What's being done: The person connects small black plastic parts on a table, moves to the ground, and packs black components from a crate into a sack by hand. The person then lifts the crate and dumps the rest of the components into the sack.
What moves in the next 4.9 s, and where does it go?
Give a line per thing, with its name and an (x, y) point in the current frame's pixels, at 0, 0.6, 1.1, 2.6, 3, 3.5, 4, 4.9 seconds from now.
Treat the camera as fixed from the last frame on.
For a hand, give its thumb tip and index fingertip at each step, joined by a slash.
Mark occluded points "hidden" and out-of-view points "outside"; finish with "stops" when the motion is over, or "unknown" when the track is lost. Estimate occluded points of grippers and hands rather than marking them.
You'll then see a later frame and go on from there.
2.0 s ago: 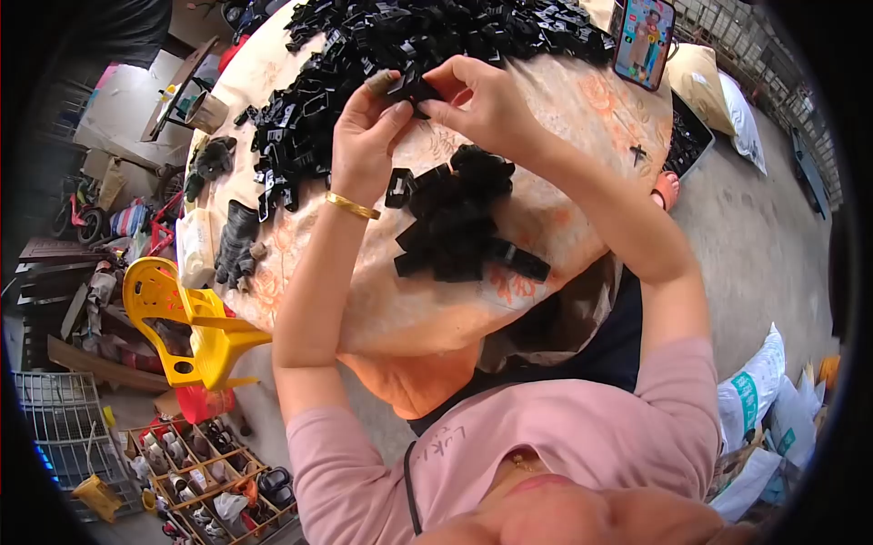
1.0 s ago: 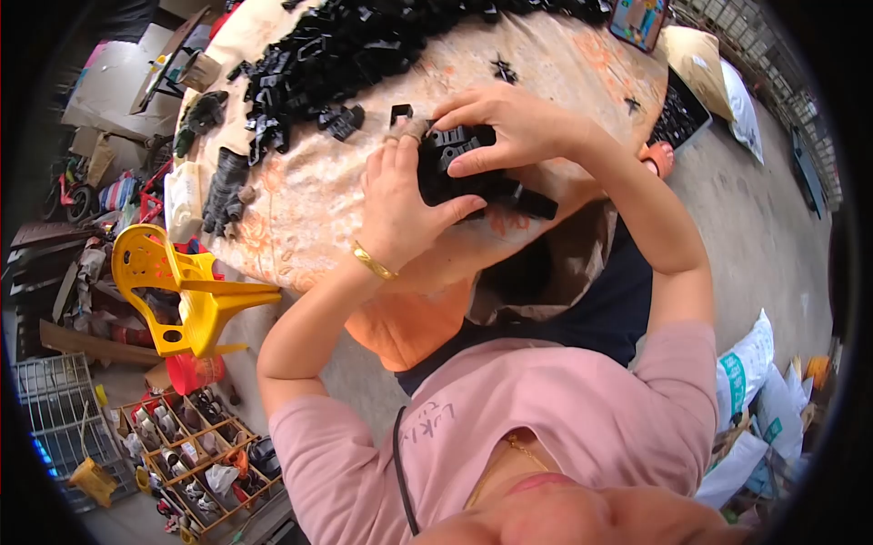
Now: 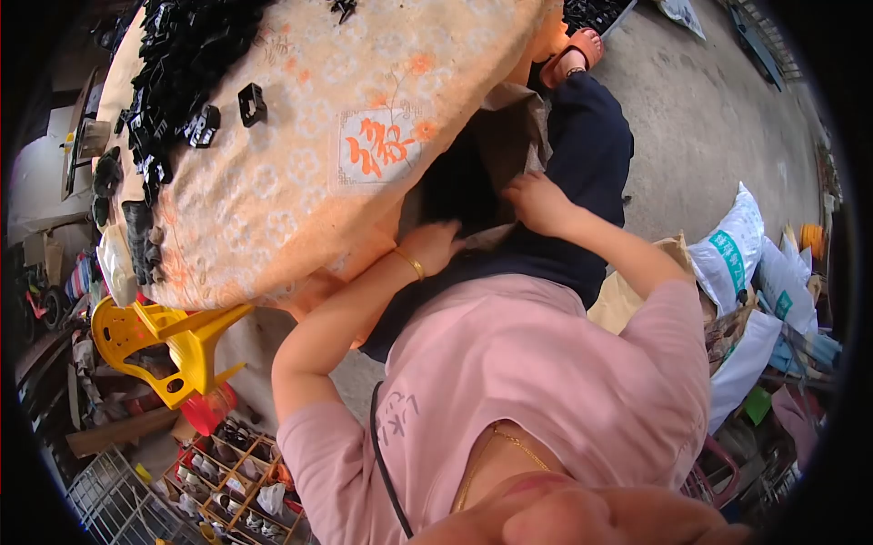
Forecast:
open brown paper sack: (484, 170) (479, 184) (479, 194) (485, 169) stops
left hand: (464, 251)/(457, 224) (437, 254)/(435, 254) (409, 307)/(412, 287) (384, 318)/(376, 301) (379, 323)/(372, 304) (375, 322)/(369, 301) (339, 342)/(313, 318) (350, 411)/(353, 406)
right hand: (512, 216)/(505, 197) (509, 232)/(522, 227) (503, 264)/(499, 246) (576, 370)/(571, 368) (550, 347)/(547, 341) (624, 304)/(617, 305) (583, 275)/(581, 255) (618, 323)/(616, 330)

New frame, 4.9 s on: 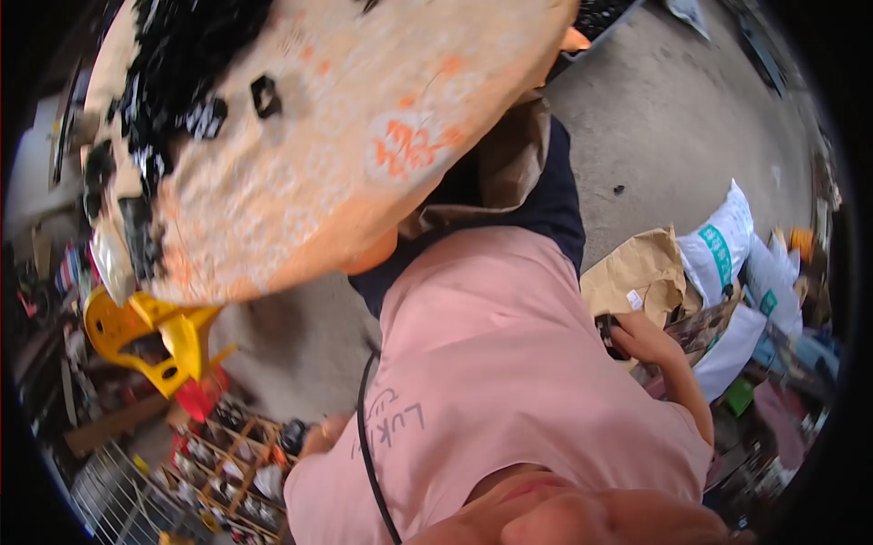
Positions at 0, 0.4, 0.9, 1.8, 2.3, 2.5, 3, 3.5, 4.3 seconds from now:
open brown paper sack: (491, 170) (491, 170) (491, 170) (491, 170) (499, 151) (484, 162) (511, 156) (673, 114) (689, 135)
left hand: (354, 395)/(357, 390) (346, 312)/(343, 300) (456, 258)/(443, 242) (463, 267)/(457, 247) (446, 214)/(444, 196) (457, 208)/(452, 185) (484, 209)/(476, 204) (725, 141)/(724, 141) (694, 105)/(694, 107)
right hand: (615, 317)/(612, 323) (644, 220)/(631, 217) (485, 240)/(493, 233) (483, 264)/(486, 256) (529, 162)/(552, 138) (512, 146)/(526, 138) (572, 127)/(568, 118) (769, 124)/(763, 119) (737, 180)/(732, 181)

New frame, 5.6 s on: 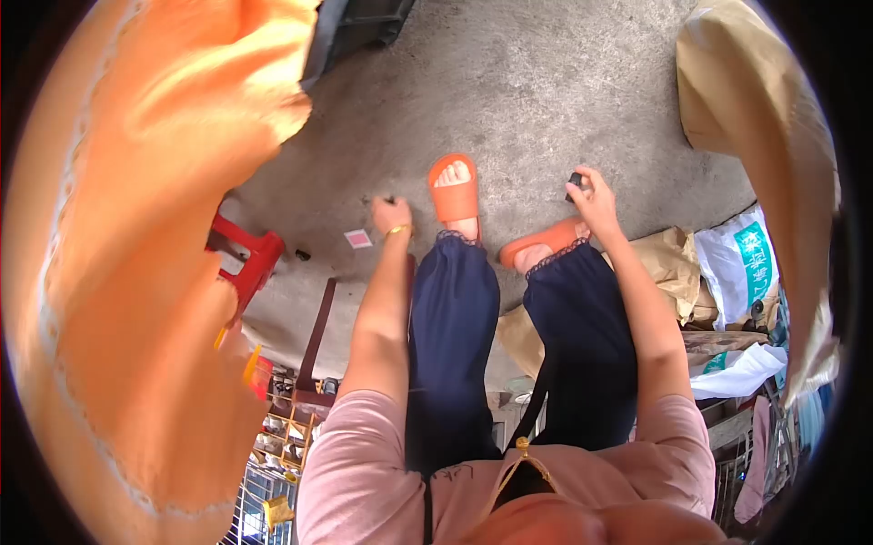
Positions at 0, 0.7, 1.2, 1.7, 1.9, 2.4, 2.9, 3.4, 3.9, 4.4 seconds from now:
small black plastic part: (303, 255) (303, 255) (303, 255) (325, 275) (345, 292) (584, 459) hidden hidden hidden hidden

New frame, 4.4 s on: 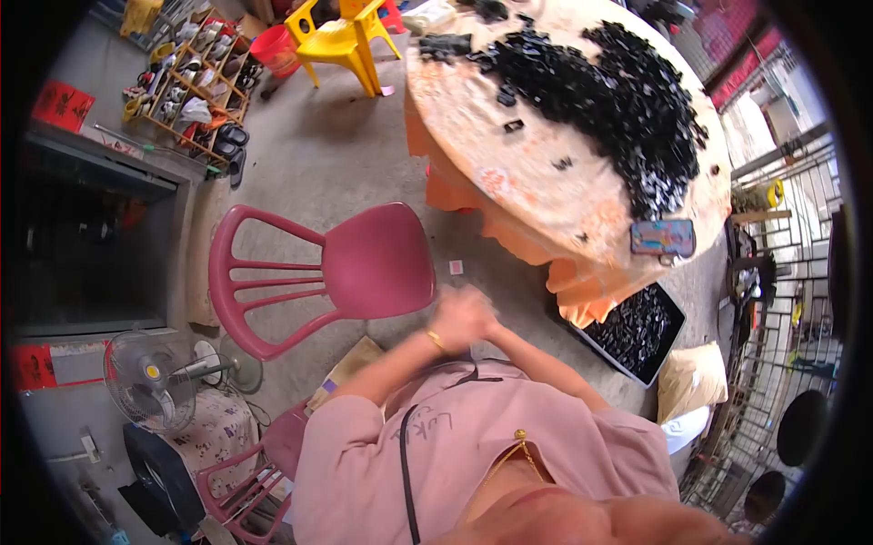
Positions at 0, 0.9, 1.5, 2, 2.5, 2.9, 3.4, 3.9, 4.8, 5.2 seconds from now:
red plastic bucket: (276, 50) (276, 50) (276, 50) (276, 50) (276, 50) (279, 42) (251, 27) (270, 8) (297, 191) (432, 299)
maroon plastic chair: (355, 266) (347, 312) hidden hidden hidden (372, 313) stops
left hand: (478, 330)/(479, 312) (242, 351)/(222, 360) (265, 120)/(265, 124) (239, 76)/(243, 84) (252, 49)/(254, 61) (266, 47)/(267, 51) (226, 28)/(227, 30) (223, 3)/(231, 2) (320, 109)/(348, 130) (491, 200)/(524, 235)
right hand: (457, 322)/(458, 319) (420, 189)/(418, 188) (314, 85)/(318, 88) (326, 55)/(331, 57) (278, 61)/(281, 63) (254, 49)/(256, 52) (248, 76)/(251, 77) (236, 56)/(246, 56) (243, 211)/(250, 236) (327, 321)/(342, 349)

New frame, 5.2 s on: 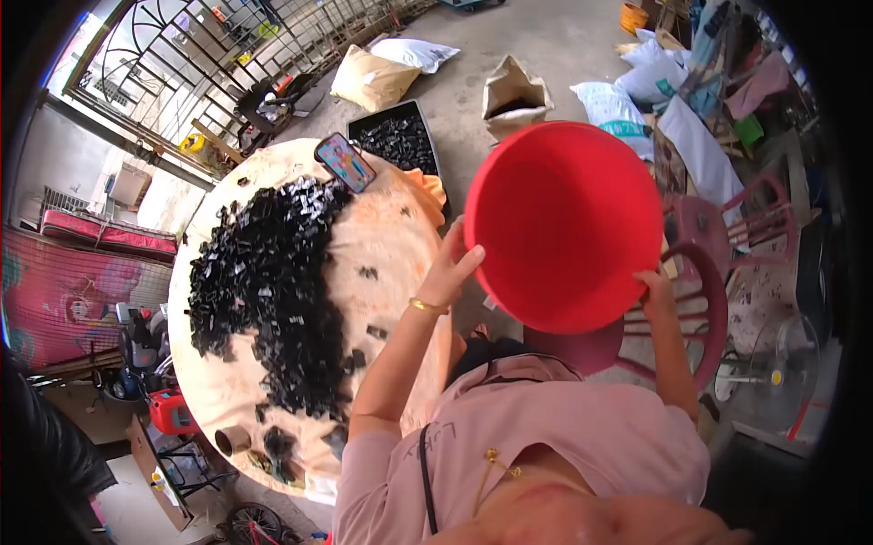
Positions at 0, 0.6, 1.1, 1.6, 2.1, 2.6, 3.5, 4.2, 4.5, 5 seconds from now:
red plastic bucket: (563, 228) (481, 57) (431, 21) (437, 65) (436, 89) (463, 78) stops
dark crate of black parts: (396, 143) (396, 143) (396, 143) (396, 143) (396, 143) (404, 166) (400, 168) (412, 166) (403, 147) (417, 157)
orange patterned tablecloth: (314, 313) (314, 313) (324, 273) (315, 276) (295, 246) (320, 188) stops
left hand: (482, 248)/(473, 218) (452, 186)/(445, 190) (405, 137)/(397, 143) (403, 215)/(397, 226) (392, 220)/(391, 230) (375, 228)/(366, 243) (365, 232)/(360, 239) (409, 213)/(405, 216) (390, 178)/(381, 179) (479, 101)/(469, 104)
right hand: (639, 273)/(638, 250) (533, 67)/(528, 71) (457, 23)/(458, 24) (452, 54)/(453, 51) (446, 71)/(447, 67) (479, 73)/(482, 74) (430, 160)/(436, 165) (454, 139)/(456, 141) (440, 114)/(440, 109) (522, 78)/(530, 80)

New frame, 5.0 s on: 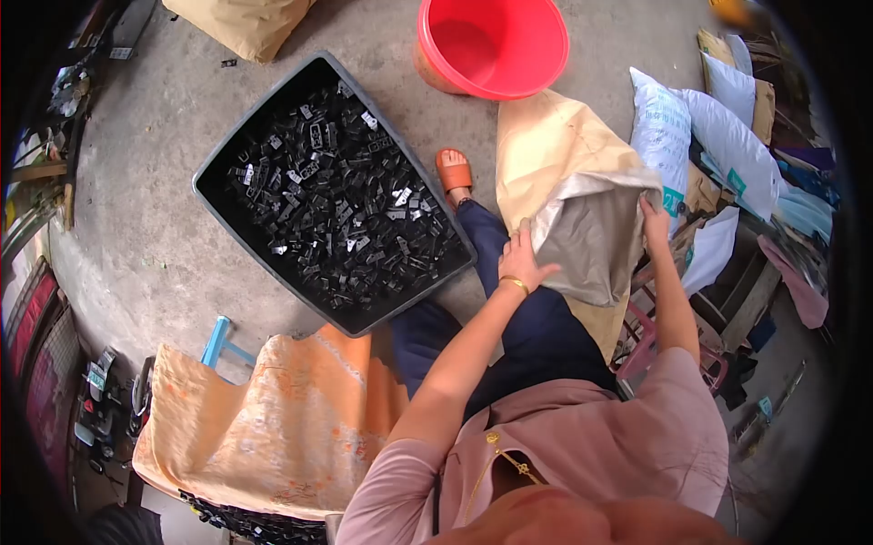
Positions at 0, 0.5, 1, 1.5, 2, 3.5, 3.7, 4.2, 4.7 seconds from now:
open brown paper sack: (576, 198) (512, 185) (490, 189) (510, 201) (464, 195) (429, 244) stops
handful of black plastic parts: hidden hidden hidden hidden hidden hidden hidden (367, 223) (463, 227)
left hand: (547, 258)/(518, 224) (450, 192)/(418, 171) (470, 257)/(454, 223) (506, 262)/(493, 242) (464, 241)/(436, 236) (387, 253)/(382, 250) (344, 279)/(334, 299) (369, 238)/(363, 236) (462, 256)/(450, 245)
right hand: (642, 197)/(647, 193) (593, 186)/(599, 156) (443, 160)/(421, 150) (457, 153)/(454, 153) (415, 199)/(411, 191) (365, 207)/(357, 193) (313, 207)/(296, 180) (344, 236)/(343, 224) (449, 209)/(440, 204)

